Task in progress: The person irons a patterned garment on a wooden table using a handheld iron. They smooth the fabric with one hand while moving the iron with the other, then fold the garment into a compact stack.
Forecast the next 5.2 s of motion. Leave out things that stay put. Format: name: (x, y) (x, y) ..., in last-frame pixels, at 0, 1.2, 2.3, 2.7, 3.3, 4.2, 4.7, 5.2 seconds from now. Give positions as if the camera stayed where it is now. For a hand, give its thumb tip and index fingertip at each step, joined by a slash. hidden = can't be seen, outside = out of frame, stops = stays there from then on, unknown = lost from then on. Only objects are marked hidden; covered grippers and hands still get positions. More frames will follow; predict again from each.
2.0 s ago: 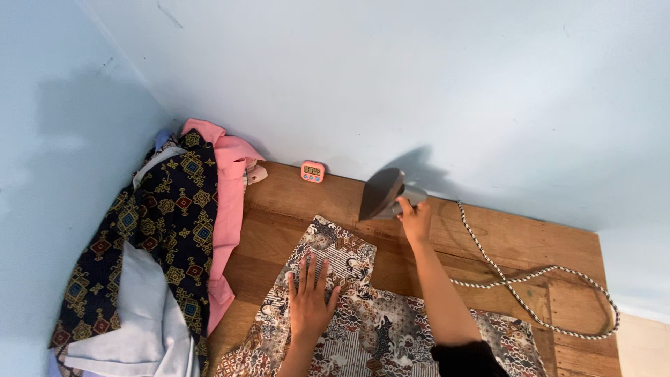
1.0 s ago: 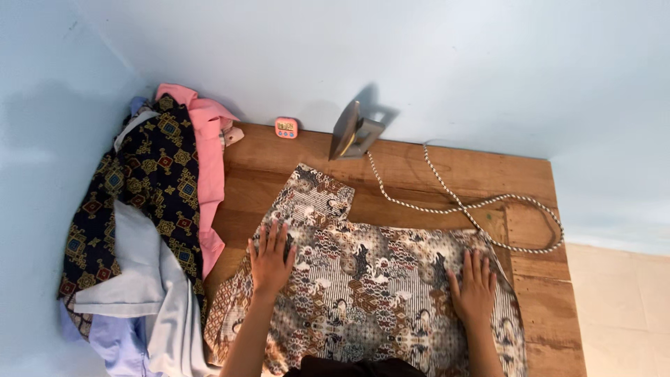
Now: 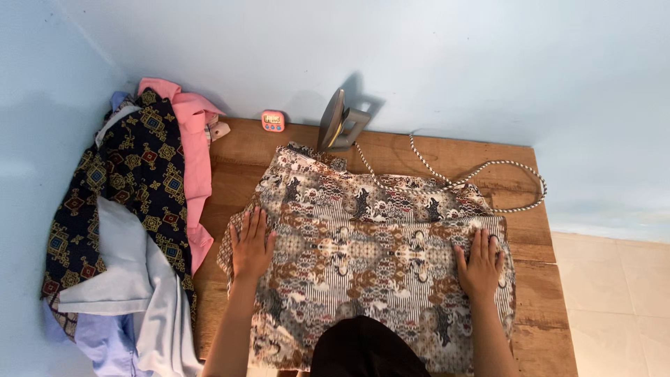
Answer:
brown and white batik shirt: (368, 257) (378, 264) (378, 266) (374, 256) (375, 233) (376, 248) stops
left hand: (273, 233)/(262, 211) (326, 273)/(320, 252) (257, 356)/(250, 358) (243, 299)/(243, 301) (261, 264)/(245, 248) (253, 267)/(250, 267) (284, 275)/(275, 266) (357, 304)/(357, 273)
right hand: (458, 248)/(480, 231) (471, 279)/(498, 260) (488, 349)/(490, 342) (503, 308)/(507, 301) (485, 257)/(494, 245) (500, 269)/(505, 270) (476, 277)/(495, 271) (479, 300)/(501, 276)

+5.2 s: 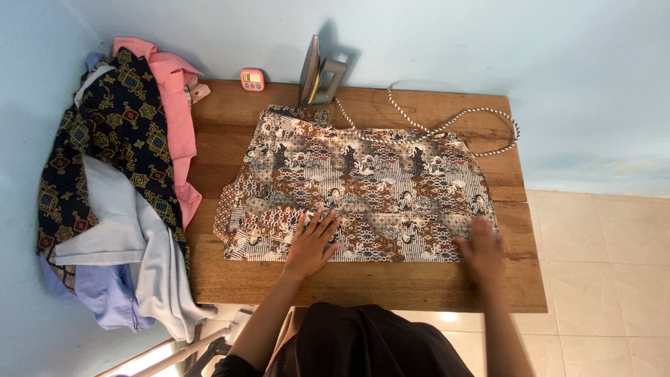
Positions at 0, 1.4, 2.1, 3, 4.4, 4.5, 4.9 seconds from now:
brown and white batik shirt: (358, 194) (355, 200) (360, 201) (359, 214) (365, 235) stops
left hand: (341, 245)/(340, 217) (237, 256)/(221, 241) (242, 249)/(225, 232) (344, 215)/(344, 193) (257, 199)/(250, 202) (256, 215)/(252, 218) (255, 214)/(252, 218)
right hand: (456, 238)/(477, 217) (288, 253)/(293, 248) (306, 228)/(302, 200) (343, 227)/(349, 202) (446, 224)/(448, 219) (447, 231)/(448, 224) (455, 231)/(455, 221)

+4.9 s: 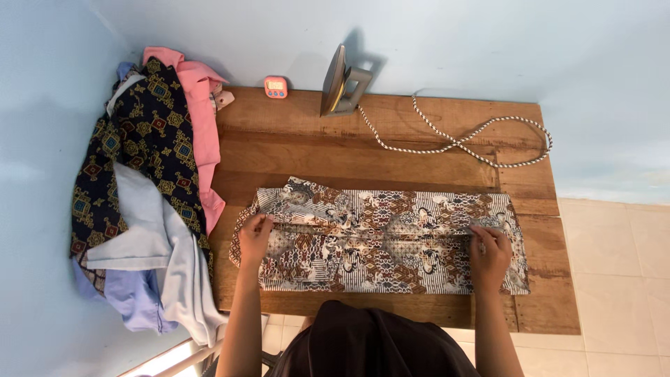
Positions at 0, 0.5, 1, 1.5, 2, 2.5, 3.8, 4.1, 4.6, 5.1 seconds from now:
left hand: (272, 217)/(269, 220) (270, 210)/(264, 216) (270, 241)/(264, 245) (276, 217)/(270, 201) (274, 248)/(273, 241) (279, 254)/(276, 252) (349, 212)/(345, 189) (349, 211)/(350, 191) (370, 226)/(355, 191) (372, 227)/(355, 191)
right hand: (475, 237)/(475, 228) (445, 236)/(441, 227) (346, 238)/(342, 229) (346, 239)/(339, 229) (349, 239)/(346, 232) (351, 242)/(349, 235) (488, 214)/(492, 211) (517, 200)/(522, 204) (510, 193)/(517, 200) (369, 228)/(376, 197)

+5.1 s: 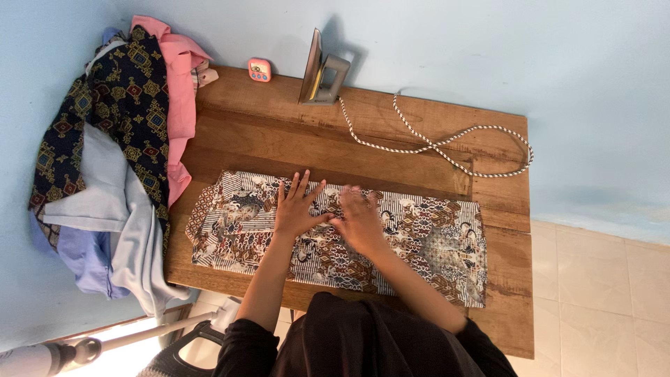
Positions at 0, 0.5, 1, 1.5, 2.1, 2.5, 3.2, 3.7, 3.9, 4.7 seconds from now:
brown and white batik shirt: (340, 237) (335, 236) (343, 234) (334, 237) (334, 225) (350, 231) (400, 235) (373, 231) (341, 219) (338, 220)
left hand: (335, 218)/(324, 181) (332, 219)/(322, 182) (268, 188)/(255, 170) (249, 189)/(236, 169) (204, 236)/(191, 240) (263, 239)/(256, 231) (340, 222)/(338, 199) (332, 234)/(331, 206) (298, 221)/(297, 193) (292, 249)/(285, 211)
right hand: (330, 219)/(343, 189) (437, 209)/(457, 187) (385, 205)/(404, 179) (316, 223)/(324, 192) (253, 235)/(247, 206) (288, 199)/(279, 194) (450, 236)/(465, 234) (434, 242)/(452, 227) (397, 235)/(426, 210) (392, 270)/(398, 262)

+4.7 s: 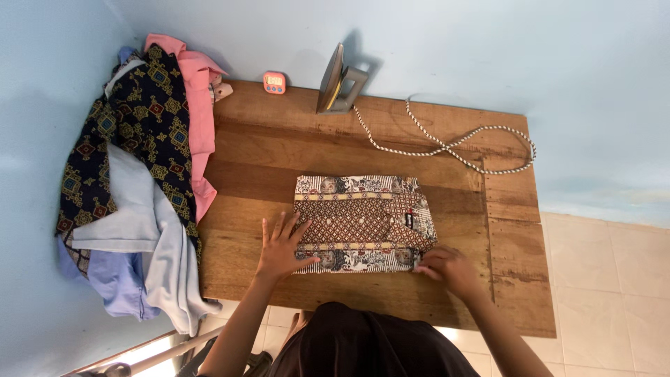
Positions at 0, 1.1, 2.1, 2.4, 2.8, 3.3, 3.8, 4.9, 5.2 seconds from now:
grey electric iron: (339, 82) (339, 82) (375, 79) (417, 133) (386, 207) (389, 230) (354, 222) (357, 236) (334, 227)
brown and white batik shirt: (361, 224) (356, 217) (350, 211) (347, 206) (342, 195) (340, 197) (343, 200) (338, 195) (334, 200)
left hand: (318, 257)/(308, 220) (309, 169)/(300, 166) (329, 178)/(327, 156) (326, 166)/(325, 146) (329, 193)/(328, 173) (327, 194)/(325, 175) (288, 211)/(290, 192) (284, 211)/(281, 190) (271, 237)/(256, 217)
right hand: (418, 269)/(422, 261) (401, 164)/(408, 160) (383, 81)/(395, 75) (422, 134)/(439, 125) (378, 204)/(390, 190) (377, 234)/(394, 222) (343, 219)/(363, 212) (346, 249)/(359, 231) (327, 228)/(349, 218)

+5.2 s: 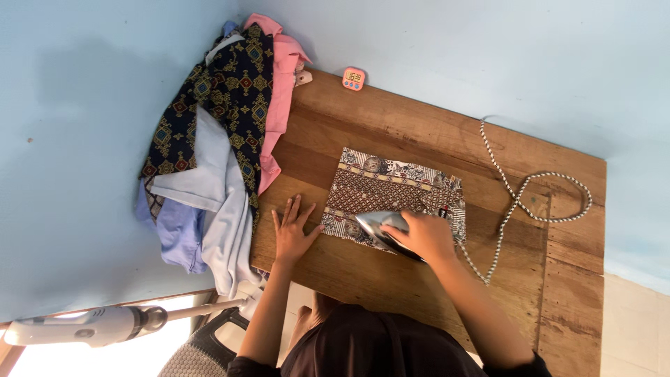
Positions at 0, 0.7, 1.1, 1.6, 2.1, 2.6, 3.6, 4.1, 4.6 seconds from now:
grey electric iron: (392, 230) (360, 222) (357, 221) (357, 229) (364, 234) (386, 242) (428, 260) (446, 273) (473, 256)
brown and white batik shirt: (396, 202) (396, 202) (396, 202) (393, 205) (394, 206) (394, 207) (410, 209) stops
left hand: (323, 227)/(313, 204) (321, 231)/(312, 202) (321, 230)/(312, 202) (317, 229)/(322, 211) (320, 227)/(322, 217) (320, 227)/(323, 215) (348, 219)/(350, 200) (350, 219)/(352, 200) (395, 208)/(394, 188)
right hand: (384, 230)/(405, 225) (345, 219)/(363, 212) (341, 214)/(360, 208) (344, 233)/(362, 222) (348, 237)/(367, 227) (373, 242)/(391, 234) (415, 263)/(435, 257) (437, 273)/(455, 268) (467, 251)/(489, 254)

